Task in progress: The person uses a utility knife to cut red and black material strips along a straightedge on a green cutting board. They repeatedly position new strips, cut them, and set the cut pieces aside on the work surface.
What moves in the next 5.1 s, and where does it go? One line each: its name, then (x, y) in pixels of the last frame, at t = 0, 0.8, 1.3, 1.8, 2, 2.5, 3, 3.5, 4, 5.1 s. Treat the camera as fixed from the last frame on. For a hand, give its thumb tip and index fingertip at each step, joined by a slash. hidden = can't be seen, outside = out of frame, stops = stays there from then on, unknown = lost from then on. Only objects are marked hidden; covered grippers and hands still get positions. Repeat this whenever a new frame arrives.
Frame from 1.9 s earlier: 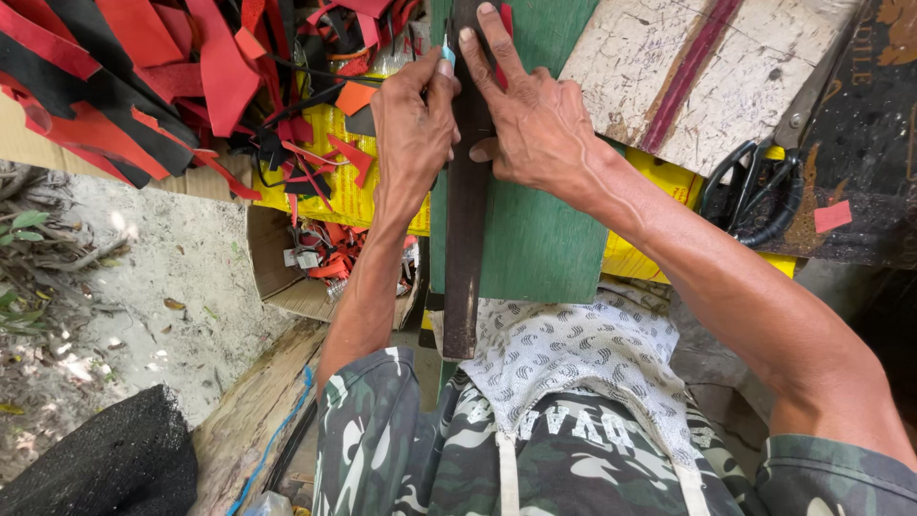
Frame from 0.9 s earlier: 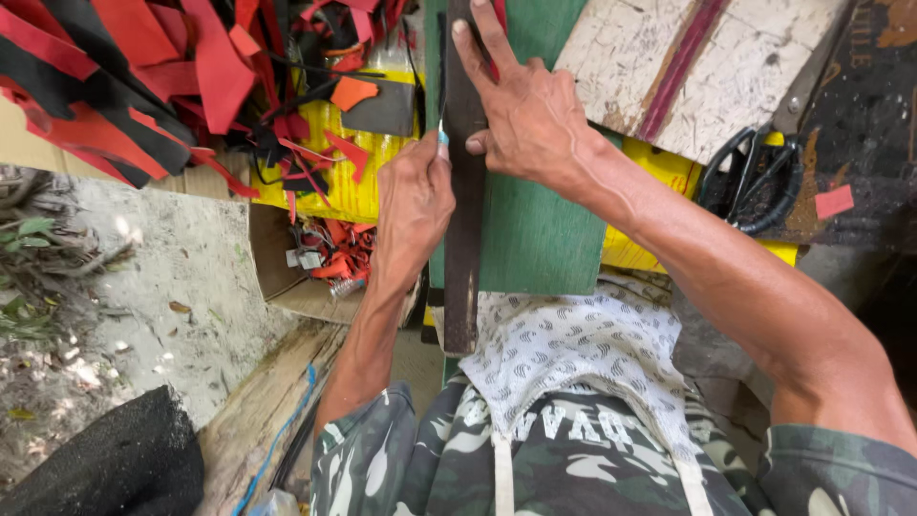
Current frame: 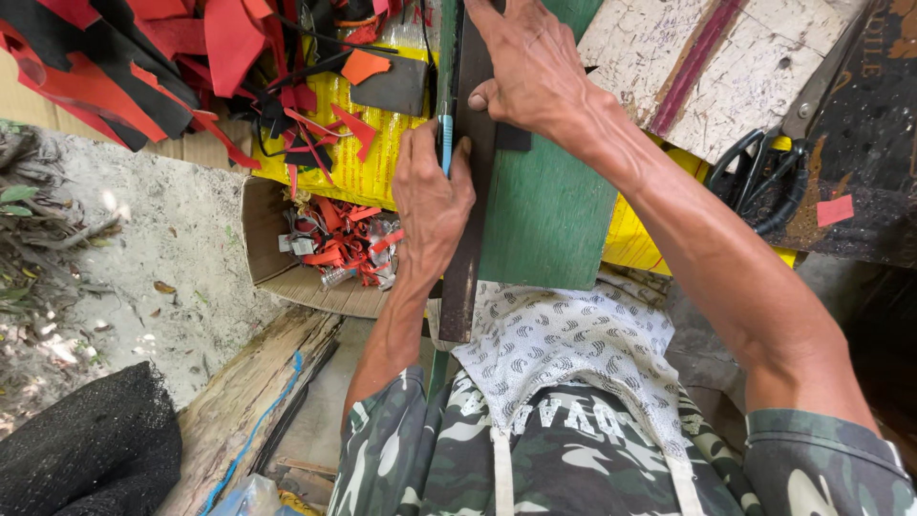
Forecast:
light blue utility knife: (447, 140) (390, 275) (293, 304) (276, 297) (282, 297) (296, 288) (410, 267) (428, 284) stops
long dark metal straightedge: (474, 151) (473, 154) (376, 189) (363, 193) (364, 197) (375, 185) (463, 146) (474, 152) (474, 157) (469, 162)
red and black material piece: (512, 132) (516, 69) (493, 76) (533, 59) (494, 62) (491, 55) (516, 44) (517, 46) (512, 51) (523, 48)
thin black offcut strip: (453, 79) (239, 105) stops
left hand: (460, 140)/(437, 122) (423, 270)/(406, 280) (339, 313)/(336, 280) (320, 306)/(324, 284) (325, 303)/(328, 282) (342, 293)/(344, 275) (436, 264)/(443, 261) (451, 275)/(454, 276) (448, 285)/(454, 285) (445, 279)/(447, 275)
right hand: (478, 102)/outside (536, 92)/(535, 68) (528, 99)/(486, 68) (534, 58)/(533, 29) (520, 60)/(531, 9) (506, 138)/(507, 40) (508, 124)/outside (502, 128)/outside (503, 140)/outside (537, 6)/(561, 11)

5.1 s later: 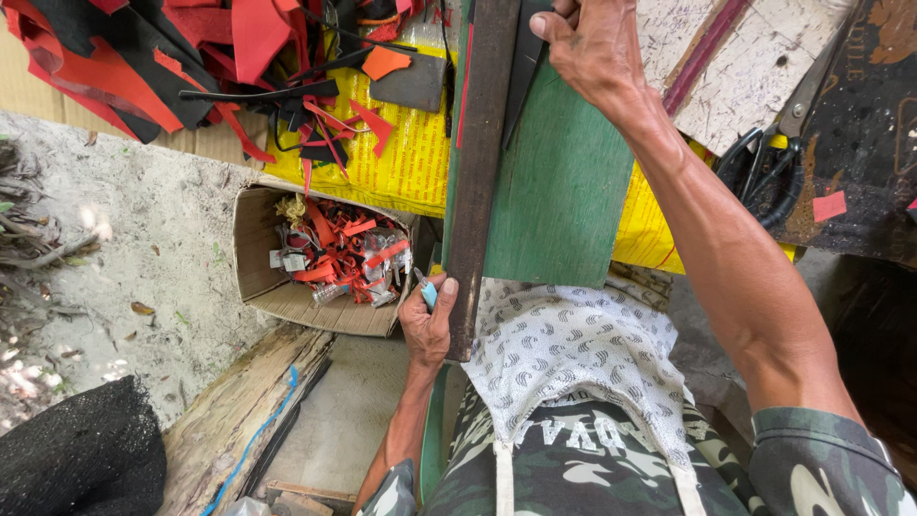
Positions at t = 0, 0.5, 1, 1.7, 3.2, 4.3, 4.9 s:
light blue utility knife: (428, 294) (425, 297) (423, 288) (423, 285) (428, 287) (379, 238) (406, 171)
red and black material piece: (529, 57) (525, 59) (525, 54) (525, 52) (527, 55) (515, 115) (513, 80)
left hand: (450, 284)/(451, 281) (446, 286)/(449, 282) (447, 278)/(449, 279) (448, 274)/(453, 280) (451, 276)/(456, 283) (379, 226)/(396, 224) (388, 135)/(406, 166)
right hand: (543, 18)/(566, 24) (543, 23)/(571, 24) (543, 14)/(572, 12) (544, 13)/(561, 7) (541, 10)/(566, 23) (481, 99)/outside (487, 125)/(501, 6)

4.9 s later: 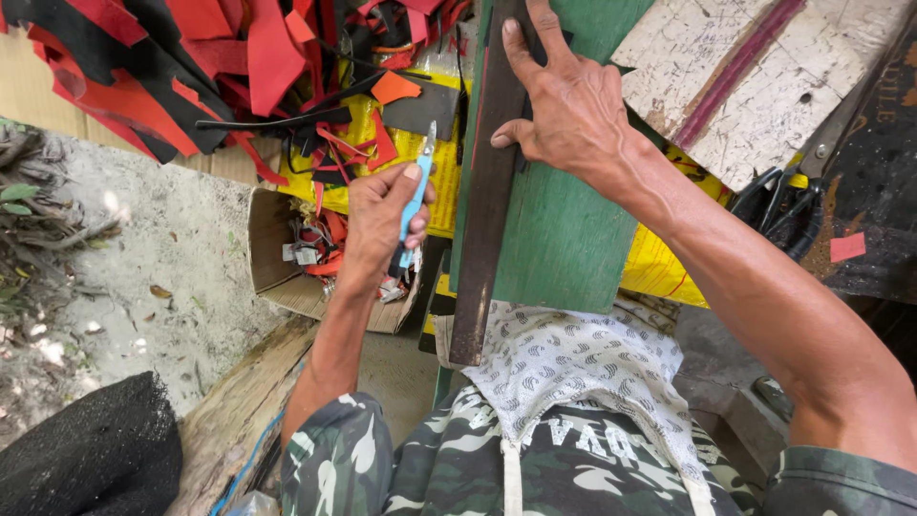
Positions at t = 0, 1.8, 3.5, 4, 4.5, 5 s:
light blue utility knife: (417, 191) (336, 44) (415, 138) (403, 148) (399, 136) (411, 171)
left hand: (399, 155)/(417, 185) (318, 22)/(340, 16) (406, 161)/(400, 138) (397, 168)/(390, 143) (398, 158)/(393, 140) (407, 158)/(425, 168)
right hand: (500, 145)/(518, 27) (498, 12)/outside unknown

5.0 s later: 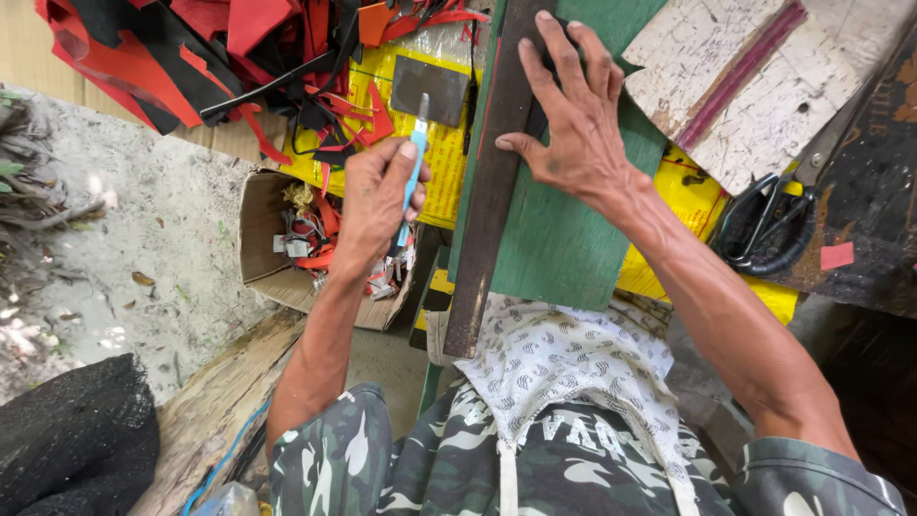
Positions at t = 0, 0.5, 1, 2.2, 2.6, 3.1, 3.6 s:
light blue utility knife: (414, 161) (413, 164) (379, 133) (396, 172) (476, 75) (491, 40) (490, 42)
left hand: (412, 147)/(428, 158) (402, 139)/(415, 159) (388, 138)/(398, 144) (396, 164)/(405, 157) (470, 89)/(474, 64) (487, 47)/(490, 28) (488, 48)/(494, 43)
right hand: (501, 150)/(525, 53) (504, 159)/(523, 46) (499, 162)/(518, 42) (500, 161)/(519, 32) stops

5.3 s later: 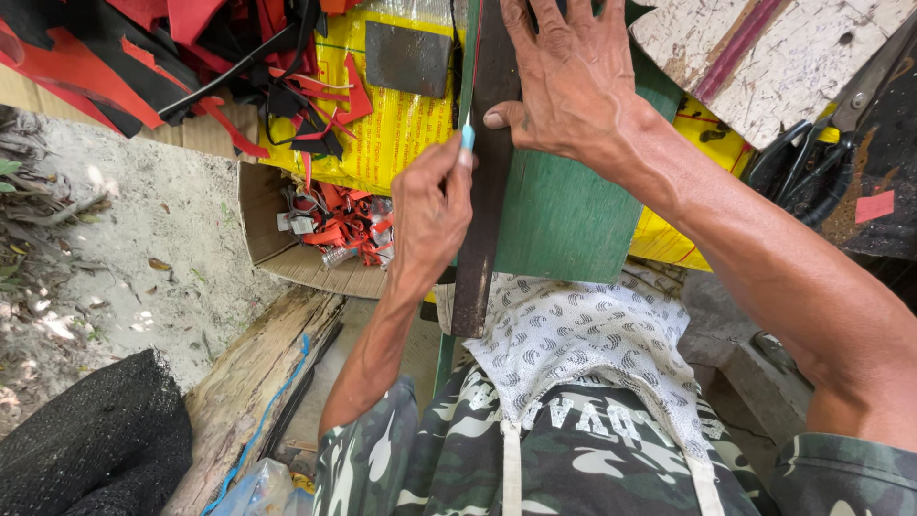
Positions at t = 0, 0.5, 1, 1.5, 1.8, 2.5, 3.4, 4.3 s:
light blue utility knife: (467, 138) (460, 185) outside outside (472, 27) (470, 84) (457, 184) outside
left hand: (464, 156)/(467, 135) (456, 196)/(458, 176) (470, 5)/outside (469, 4)/outside (466, 33)/(478, 40) (465, 94)/(467, 76) (452, 193)/(457, 172) (470, 1)/outside

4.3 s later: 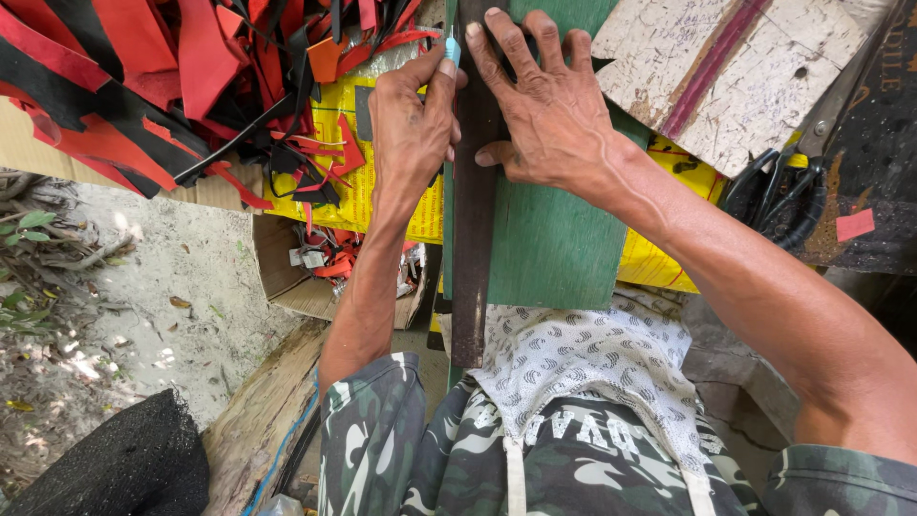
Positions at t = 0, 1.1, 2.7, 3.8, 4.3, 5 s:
light blue utility knife: (451, 52) (453, 122) (451, 212) (452, 144) (453, 203) (346, 311)
long dark metal straightedge: (474, 182) (476, 186) hidden (474, 187) (477, 188) (413, 188)
left hand: (449, 60)/(457, 42) (450, 134)/(453, 124) (444, 225)/(443, 201) (449, 152)/(454, 151) (449, 220)/(449, 201) (383, 315)/(367, 292)

